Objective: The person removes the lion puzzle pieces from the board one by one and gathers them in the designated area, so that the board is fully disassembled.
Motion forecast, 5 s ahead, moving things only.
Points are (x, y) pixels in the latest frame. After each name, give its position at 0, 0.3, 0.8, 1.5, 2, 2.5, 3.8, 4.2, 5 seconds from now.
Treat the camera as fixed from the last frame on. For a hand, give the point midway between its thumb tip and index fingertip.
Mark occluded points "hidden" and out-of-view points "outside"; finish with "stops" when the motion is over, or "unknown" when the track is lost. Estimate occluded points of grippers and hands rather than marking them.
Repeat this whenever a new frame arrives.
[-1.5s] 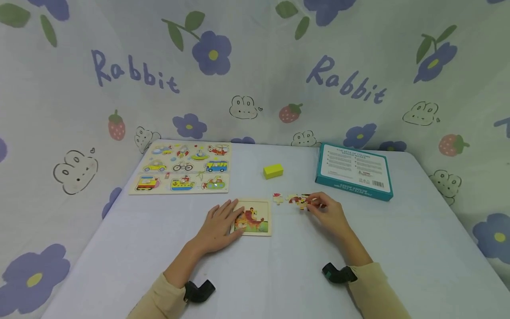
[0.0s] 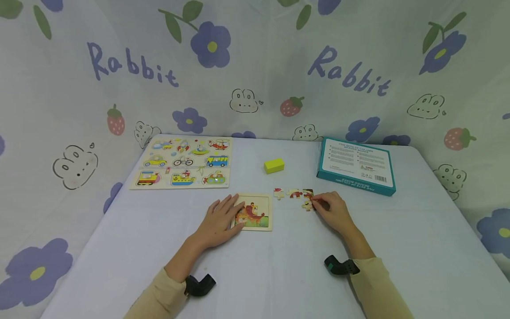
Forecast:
right hand: (309, 203) (308, 206) (308, 208) (309, 206) (299, 204) (269, 223) (251, 219) (246, 214) (245, 215)

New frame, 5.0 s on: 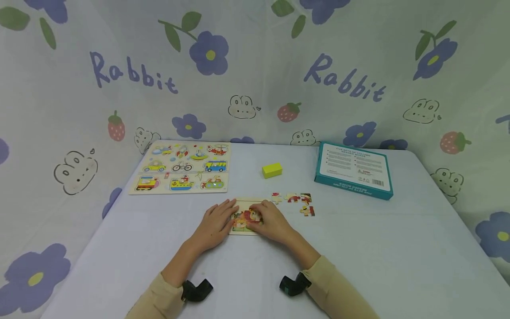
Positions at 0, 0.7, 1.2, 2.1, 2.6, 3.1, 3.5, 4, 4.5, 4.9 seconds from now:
lion puzzle piece with face and mane: (250, 215) (252, 214) (251, 213) (257, 211) (274, 208) (281, 210) (287, 210) (292, 210) stops
right hand: (243, 219) (243, 218) (244, 215) (253, 206) (270, 202) (277, 207) (284, 207) (290, 208) stops

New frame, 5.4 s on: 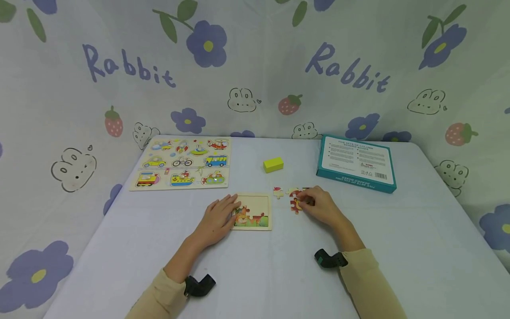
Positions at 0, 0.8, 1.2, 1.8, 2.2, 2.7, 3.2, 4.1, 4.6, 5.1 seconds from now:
right hand: (295, 203) (303, 189) (284, 198) (256, 215) (248, 217) (239, 215) (235, 217) (237, 215) (238, 214) (240, 212)

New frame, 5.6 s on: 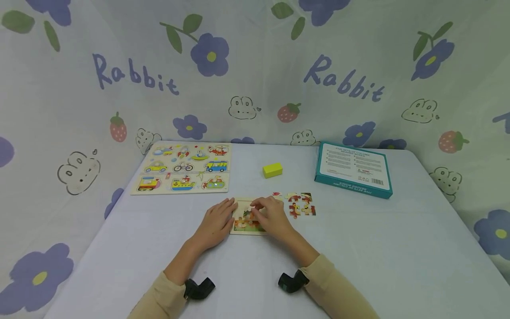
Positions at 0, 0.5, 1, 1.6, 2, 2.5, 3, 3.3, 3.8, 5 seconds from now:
lion puzzle piece with tail: (250, 215) (266, 214) (276, 211) (278, 210) (279, 210) (279, 209) (278, 208) (278, 208) hidden hidden
right hand: (246, 210) (263, 208) (273, 208) (276, 207) (276, 208) (274, 210) (274, 211) (272, 209) (259, 223) (257, 227)

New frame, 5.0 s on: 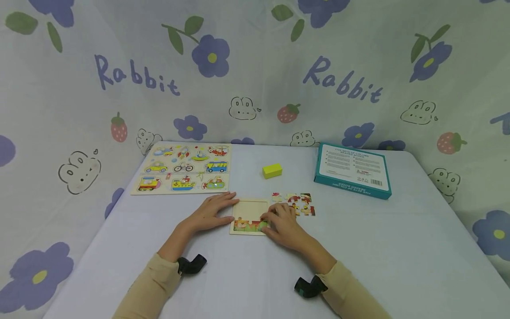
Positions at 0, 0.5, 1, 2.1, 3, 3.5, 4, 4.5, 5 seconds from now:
green grass corner puzzle piece: (262, 226) (263, 226) (263, 225) (268, 224) (303, 224) (310, 225) stops
right hand: (256, 227) (257, 227) (256, 226) (265, 220) (300, 219) (308, 220) stops

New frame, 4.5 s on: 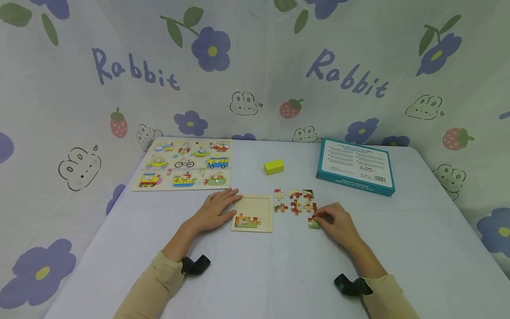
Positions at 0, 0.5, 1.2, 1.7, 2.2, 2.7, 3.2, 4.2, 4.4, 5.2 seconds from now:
right hand: (312, 219) (312, 218) (312, 218) (312, 219) (311, 215) (291, 216) (270, 213) (249, 222) stops

